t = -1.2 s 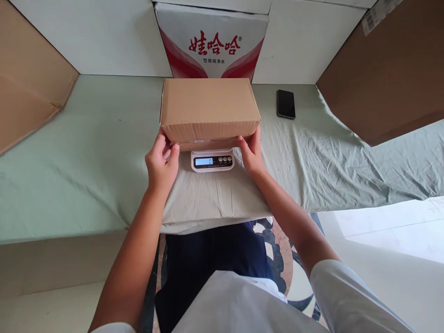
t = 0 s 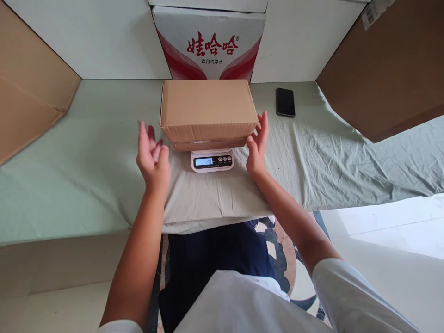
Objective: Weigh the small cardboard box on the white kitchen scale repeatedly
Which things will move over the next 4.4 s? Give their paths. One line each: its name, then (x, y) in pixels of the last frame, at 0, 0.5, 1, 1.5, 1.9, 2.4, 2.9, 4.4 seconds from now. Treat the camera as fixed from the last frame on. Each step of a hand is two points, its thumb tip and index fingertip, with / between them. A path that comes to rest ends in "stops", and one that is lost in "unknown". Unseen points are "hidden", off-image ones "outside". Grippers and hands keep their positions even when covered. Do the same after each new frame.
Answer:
left hand: (168, 147)/(144, 123) (149, 148)/(128, 129) (150, 140)/(134, 127) (153, 139)/(147, 129) (147, 136)/(150, 131) (137, 132)/(152, 130) (139, 133)/(154, 131) (166, 141)/(174, 135)
right hand: (247, 138)/(259, 113) (258, 140)/(262, 138) (253, 132)/(261, 143) (253, 136)/(259, 144) (256, 131)/(257, 144) (254, 136)/(257, 140) (253, 139)/(256, 140) (249, 134)/(250, 109)

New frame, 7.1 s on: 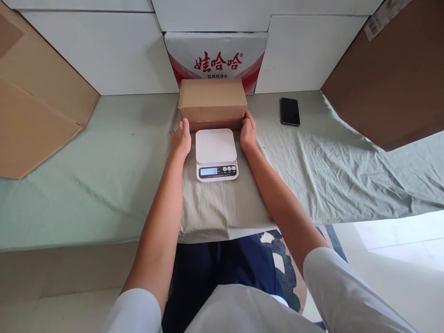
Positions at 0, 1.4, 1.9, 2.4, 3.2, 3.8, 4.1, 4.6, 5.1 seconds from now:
small brown cardboard box: (212, 104) (211, 104) (211, 104) (210, 99) (215, 119) (215, 127) stops
left hand: (186, 115)/(189, 120) (179, 115)/(183, 114) (177, 112)/(186, 112) (174, 112)/(186, 109) (168, 165)/(178, 145) (169, 163)/(179, 144) (165, 164)/(173, 145) (150, 164)/(166, 145) (148, 163)/(166, 146)
right hand: (239, 113)/(232, 112) (254, 112)/(249, 109) (231, 118)/(233, 108) (232, 115)/(233, 103) (247, 150)/(250, 126) (243, 150)/(246, 129) (248, 151)/(254, 127) (268, 149)/(269, 146) (262, 154)/(266, 155)

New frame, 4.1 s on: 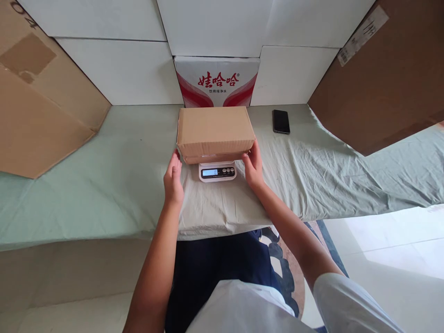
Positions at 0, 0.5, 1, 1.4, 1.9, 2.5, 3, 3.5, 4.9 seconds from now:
left hand: (173, 164)/(178, 149) (160, 163)/(172, 149) (157, 163)/(171, 149) (159, 162)/(172, 149) (159, 162)/(174, 150) (162, 163)/(177, 151) stops
right hand: (244, 154)/(249, 134) (262, 153)/(263, 150) (257, 157)/(261, 158) (255, 158)/(258, 157) (254, 155)/(256, 156) (254, 153)/(251, 157) (257, 143)/(251, 155) (258, 144)/(252, 153) (256, 149)/(251, 149)

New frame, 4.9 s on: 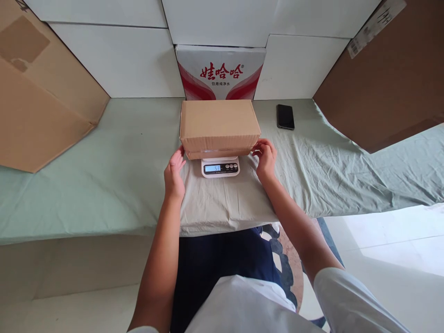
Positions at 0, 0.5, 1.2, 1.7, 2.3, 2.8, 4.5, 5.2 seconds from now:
small brown cardboard box: (220, 129) (219, 128) (225, 95) (216, 103) (215, 108) (215, 108) (213, 107) (221, 117)
left hand: (168, 159)/(184, 146) (170, 160)/(183, 145) (180, 133)/(181, 127) (187, 119)/(188, 118) (185, 119)/(188, 118) (183, 118)/(185, 115) (176, 115)/(187, 114) (171, 151)/(183, 139)
right hand: (260, 145)/(255, 145) (267, 139)/(257, 131) (258, 118)/(264, 91) (234, 120)/(239, 107) (234, 120)/(238, 108) (231, 122)/(239, 107) (234, 121)/(235, 110) (239, 144)/(259, 112)

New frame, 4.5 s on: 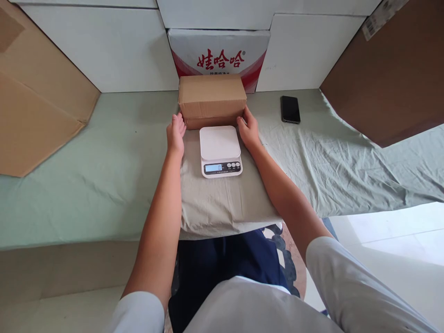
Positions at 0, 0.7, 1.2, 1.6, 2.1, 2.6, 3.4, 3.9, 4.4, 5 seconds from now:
small brown cardboard box: (212, 101) (221, 112) (221, 121) stops
left hand: (172, 110)/(184, 109) (168, 152)/(181, 137) (173, 156)/(183, 142) (168, 155)/(182, 145) (164, 152)/(172, 140) (147, 152)/(159, 147) (166, 143)/(163, 157) (166, 141)/(163, 158) stops
right hand: (235, 115)/(236, 103) (242, 142)/(264, 105) (241, 147)/(262, 116) (241, 146)/(262, 115) (251, 144)/(270, 114) (276, 133)/(274, 129) (262, 143)/(269, 142) stops

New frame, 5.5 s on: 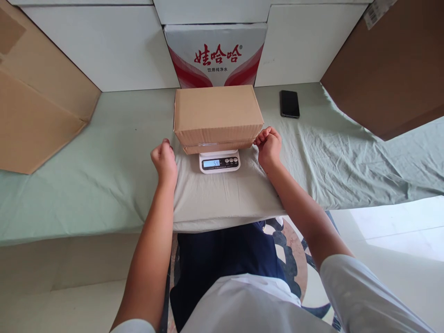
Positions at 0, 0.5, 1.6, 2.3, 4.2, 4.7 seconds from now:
small brown cardboard box: (218, 119) (218, 119) (218, 119) (221, 106) (213, 97) (208, 74)
left hand: (166, 134)/(161, 154) (166, 134)/(162, 154) (173, 146)/(174, 122) (167, 120)/(183, 113) (168, 102)/(191, 99) (140, 96)/(181, 85)
right hand: (260, 134)/(266, 137) (259, 133)/(266, 137) (265, 129)/(257, 112) (270, 115)/(260, 90) (239, 107)/(232, 100) (241, 93)/(241, 70)

